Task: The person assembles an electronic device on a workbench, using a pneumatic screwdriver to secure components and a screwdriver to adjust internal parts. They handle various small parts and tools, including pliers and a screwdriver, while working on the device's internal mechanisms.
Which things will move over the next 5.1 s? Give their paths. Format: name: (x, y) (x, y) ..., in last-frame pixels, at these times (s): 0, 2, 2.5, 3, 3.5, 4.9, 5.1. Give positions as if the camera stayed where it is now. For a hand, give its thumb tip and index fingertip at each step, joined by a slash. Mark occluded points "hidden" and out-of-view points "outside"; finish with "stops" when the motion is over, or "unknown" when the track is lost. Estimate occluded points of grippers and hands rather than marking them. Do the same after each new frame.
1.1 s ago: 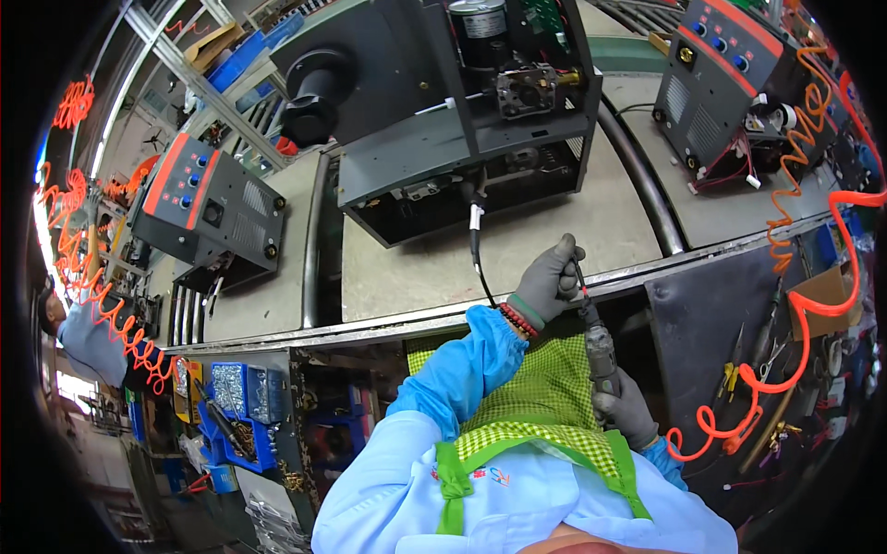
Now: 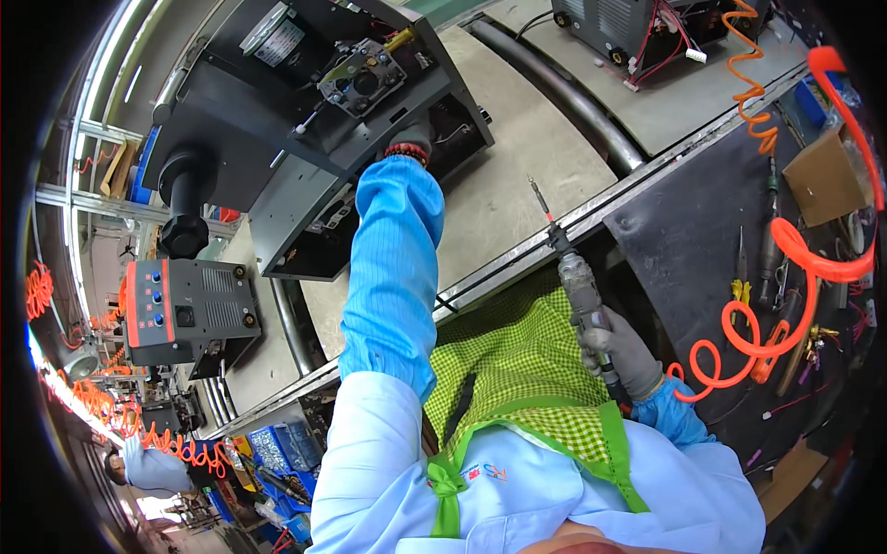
gray straight pneumatic screwdriver: (581, 291) (552, 281) (510, 275) (499, 268) (462, 253) (455, 249) (513, 266)
left hand: (426, 123)/(420, 123) (430, 147)/(434, 148) (441, 164)/(442, 162) (439, 167)/(439, 159) (405, 167)/(389, 151) (412, 148)/(402, 141) (423, 215)/(398, 193)
right hand: (585, 339)/(576, 324) (575, 319)/(564, 309) (537, 307)/(527, 303) (526, 294)/(517, 295) (476, 278)/(477, 283) (461, 225)/(468, 251) (535, 285)/(540, 259)

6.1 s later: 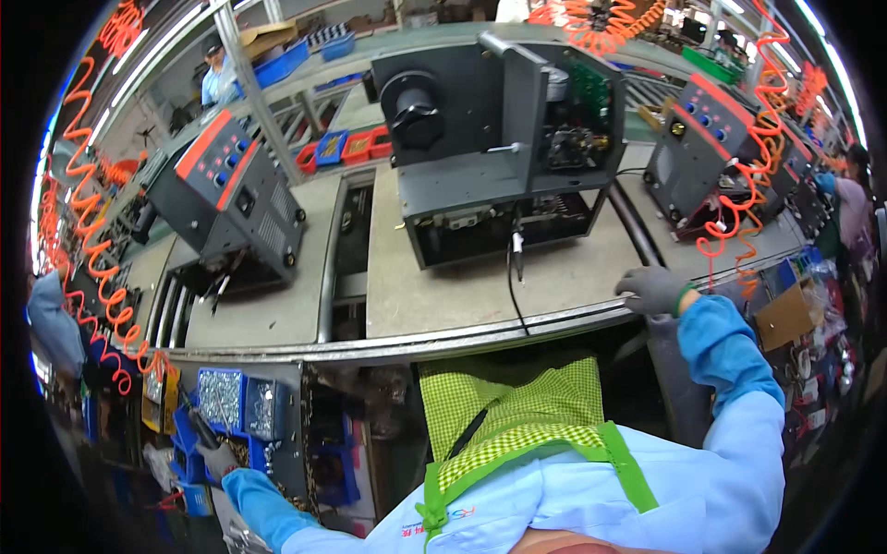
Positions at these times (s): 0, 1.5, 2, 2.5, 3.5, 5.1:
black and green pneumatic angle wrench: (205, 434) (581, 299) (559, 290) (571, 287) (577, 284) (579, 278)
left hand: (219, 447)/(194, 440) (576, 276)/(581, 271) (560, 272)/(565, 270) (576, 270)/(579, 272) (585, 266)/(582, 268) (587, 264)/(586, 267)
right hand: (630, 303)/(622, 294) (579, 319)/(564, 307) (590, 258)/(605, 226) (586, 237)/(588, 214) stops

